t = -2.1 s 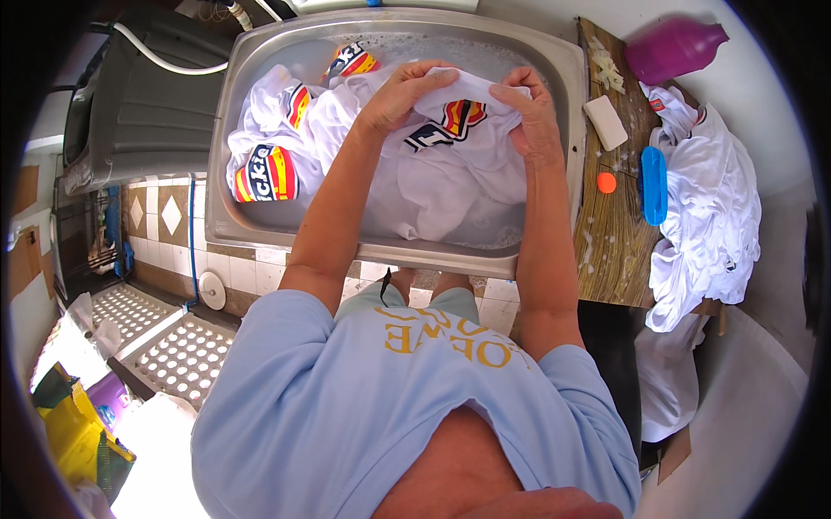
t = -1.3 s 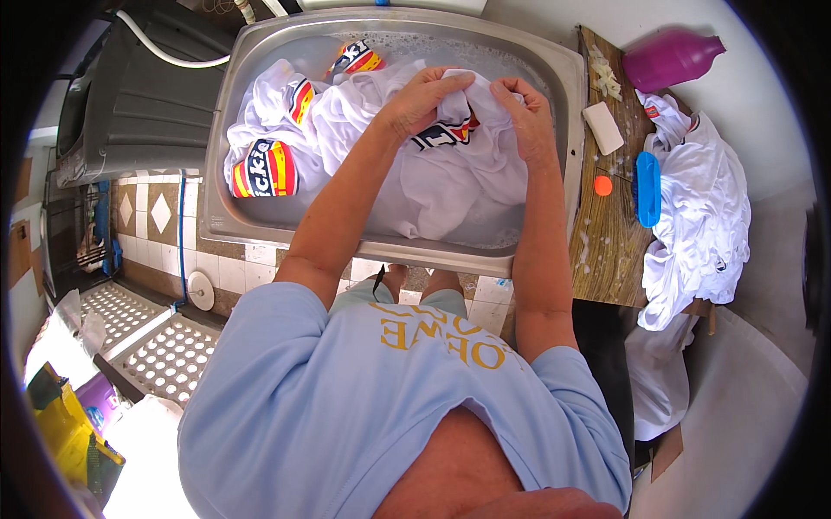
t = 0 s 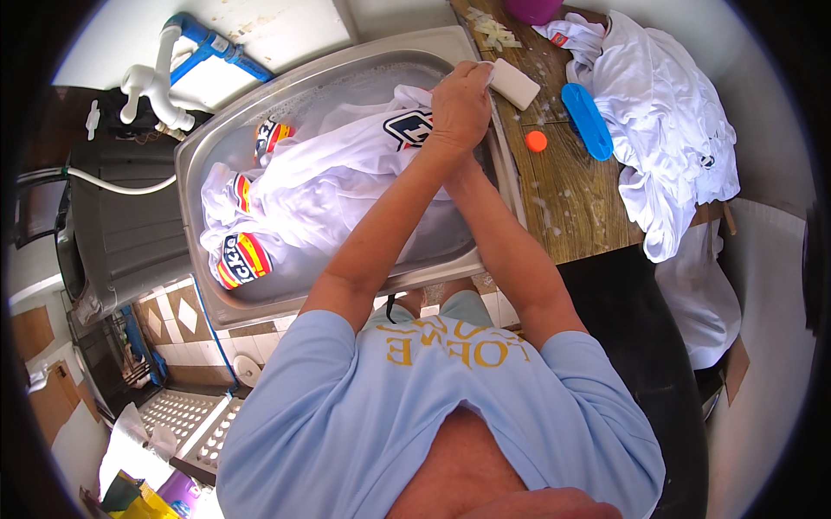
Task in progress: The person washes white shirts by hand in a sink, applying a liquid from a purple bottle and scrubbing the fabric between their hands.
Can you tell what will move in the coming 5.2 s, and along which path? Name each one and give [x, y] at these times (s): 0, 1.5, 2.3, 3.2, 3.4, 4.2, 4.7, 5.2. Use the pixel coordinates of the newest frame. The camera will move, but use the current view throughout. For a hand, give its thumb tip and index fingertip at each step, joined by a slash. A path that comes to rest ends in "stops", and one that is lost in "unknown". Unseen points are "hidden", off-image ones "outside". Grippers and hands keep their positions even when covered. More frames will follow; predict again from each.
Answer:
white shirt with colorful logo: [383, 162] [352, 181] [369, 192] [372, 191] [374, 194] [359, 181] [376, 186] [366, 169]
left hand: [484, 84]/[490, 68] [437, 119]/[426, 125] [402, 90]/[399, 93] [395, 79]/[388, 92] [406, 87]/[398, 93] [341, 74]/[335, 107] [397, 98]/[391, 99] [348, 43]/[343, 76]
right hand: [445, 100]/[424, 88] [411, 86]/[393, 88] [411, 86]/[389, 100] [411, 86]/[401, 104] [409, 89]/[388, 102] [398, 75]/[396, 88] [408, 85]/[388, 101] [427, 21]/[410, 60]

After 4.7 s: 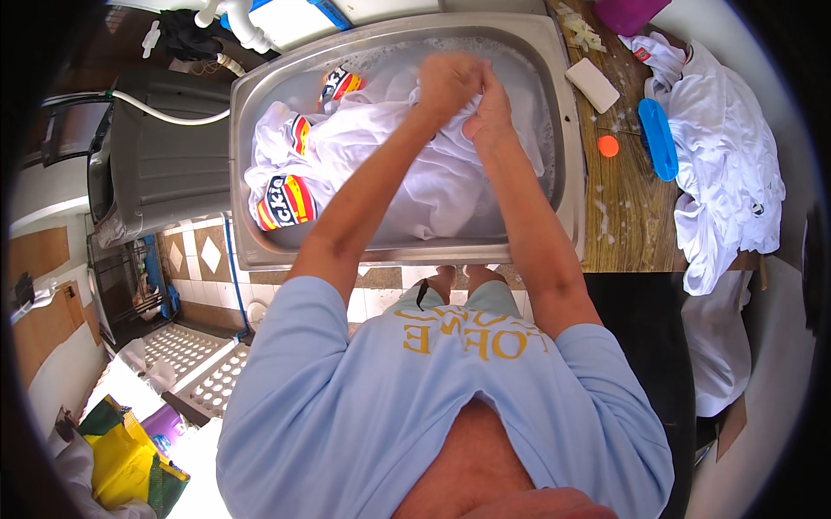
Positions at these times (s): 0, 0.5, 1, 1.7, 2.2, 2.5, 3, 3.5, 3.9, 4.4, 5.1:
white shirt with colorful logo: [439, 156] [439, 133] [438, 134] [441, 135] [441, 139] [433, 139] [438, 158] [436, 135] [436, 137] [430, 133] [406, 144]
left hand: [476, 73]/[470, 73] [445, 5]/[434, 36] [420, 26]/[425, 30] [454, 12]/[453, 25] [527, 61]/[521, 65] [526, 57]/[517, 63] [480, 36]/[471, 49] outside/[398, 45] [378, 13]/[403, 40] [336, 31]/[360, 32] [353, 44]/[378, 46]
right hand: [489, 64]/[466, 74] [525, 4]/[502, 37] [511, 27]/[519, 32] [475, 8]/[467, 14] [504, 33]/[489, 46] [502, 31]/[477, 39] [492, 33]/[474, 49] [573, 39]/[578, 44] [586, 42]/[578, 39] [572, 65]/[556, 52] [502, 71]/[492, 46]

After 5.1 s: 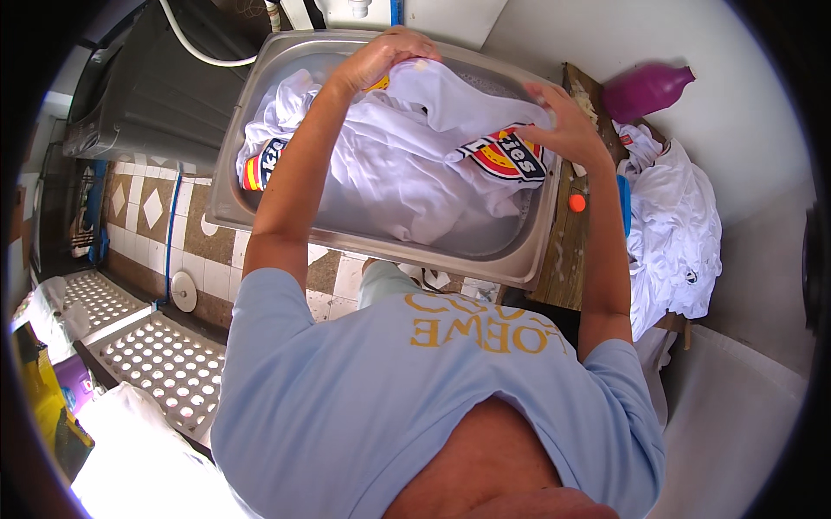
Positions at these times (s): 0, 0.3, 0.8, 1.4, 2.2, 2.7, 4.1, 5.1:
white shirt with colorful logo: [422, 149] [429, 151] [434, 147] [429, 160] [417, 157] [421, 173] [433, 164] [441, 160]
left hand: [420, 48]/[433, 59] [443, 58]/[454, 74] [446, 47]/[440, 63] [453, 104]/[457, 103] [485, 106]/[481, 106] [473, 91]/[462, 97] [501, 101]/[506, 94] [518, 67]/[515, 75]
right hand: [522, 120]/[520, 97] [493, 90]/[486, 97] [532, 90]/[526, 98] [495, 107]/[494, 115] [490, 104]/[476, 106] [482, 92]/[468, 100] [508, 100]/[479, 102] [526, 95]/[491, 91]

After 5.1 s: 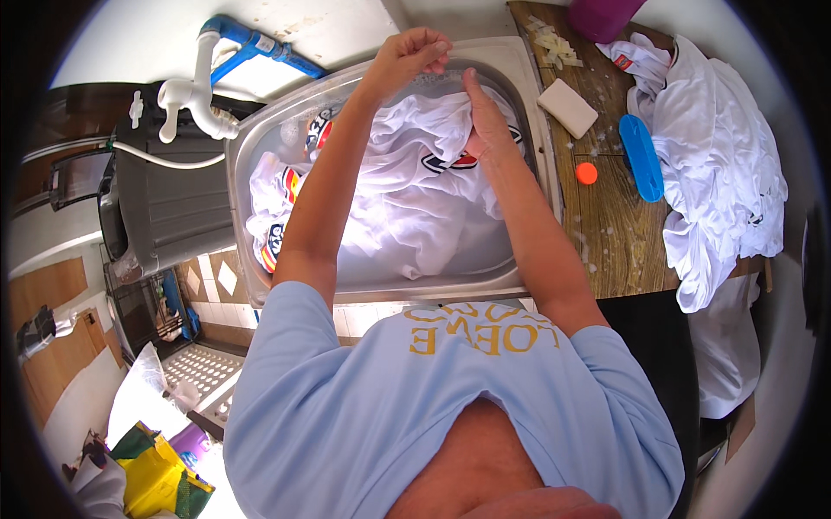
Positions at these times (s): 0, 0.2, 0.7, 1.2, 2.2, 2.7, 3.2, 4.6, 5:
white shirt with colorful logo: [422, 182] [417, 181] [406, 186] [425, 194] [424, 194] [422, 187] [417, 193] [427, 177] [431, 197]
left hand: [444, 46]/[450, 54] [421, 84]/[430, 95] [396, 99]/[400, 99] [423, 120]/[414, 113] [445, 89]/[440, 99] [444, 87]/[436, 101] [423, 119]/[423, 120] [469, 85]/[479, 80] [464, 128]/[474, 122]
right hand: [475, 69]/[443, 79] [476, 66]/[447, 84] [447, 85]/[454, 93] [449, 106]/[456, 102] [435, 85]/[419, 95] [448, 85]/[430, 97] [479, 67]/[468, 88] [475, 77]/[452, 76] [508, 131]/[498, 138]

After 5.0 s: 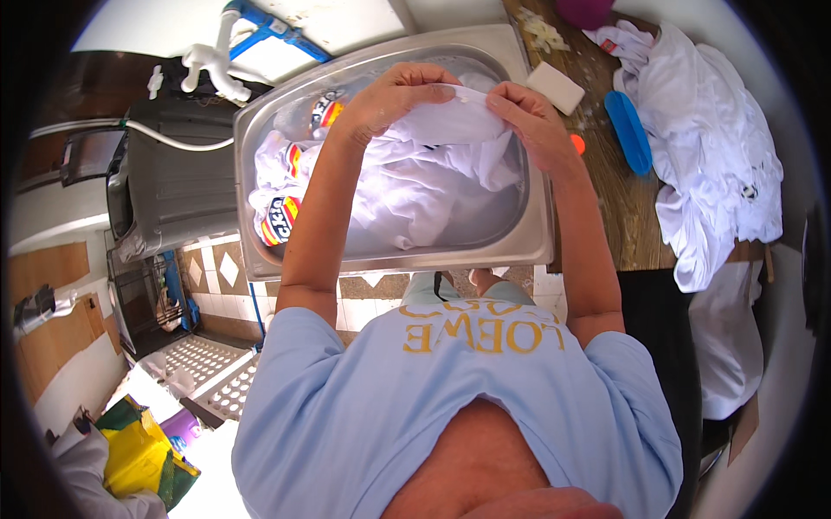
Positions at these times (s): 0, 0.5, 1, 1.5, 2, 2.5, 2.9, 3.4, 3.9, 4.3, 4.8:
white shirt with colorful logo: [422, 162] [448, 174] [447, 175] [450, 172] [450, 175] [446, 171] stops
left hand: [452, 97]/[463, 94] [538, 136]/[541, 136] [551, 140]/[547, 131] [548, 136]/[552, 134] [551, 138]/[549, 129] [546, 136]/[542, 126] [545, 133]/[541, 122] stops
right hand: [493, 100]/[485, 109] [574, 167]/[577, 161] [573, 169]/[573, 165] [572, 168]/[573, 164] stops

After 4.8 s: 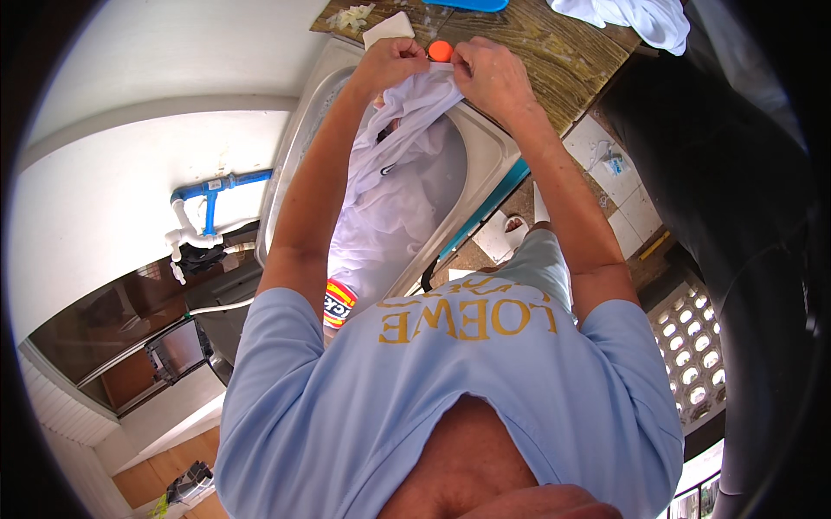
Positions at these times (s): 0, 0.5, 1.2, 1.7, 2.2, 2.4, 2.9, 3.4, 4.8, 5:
white shirt with colorful logo: [387, 166] [387, 167] [389, 168] [362, 179] [395, 183] [412, 182] [377, 182] [380, 189] [388, 178] [391, 181]
left hand: [428, 65]/[423, 63] [429, 68]/[423, 64] [429, 69]/[421, 65] [356, 111]/[351, 106] [348, 148]/[340, 150] [362, 151]/[355, 154] [298, 128]/[319, 117] [344, 106]/[351, 116] [315, 148]/[327, 152] [339, 153]/[342, 158]
right hand: [460, 62]/[461, 59] [461, 62]/[461, 59] [462, 64]/[461, 60] [386, 64]/[366, 53] [358, 117]/[366, 109] [379, 121]/[385, 114] [342, 112]/[338, 116] [348, 108]/[344, 125] [340, 91]/[354, 103] [349, 117]/[357, 109]

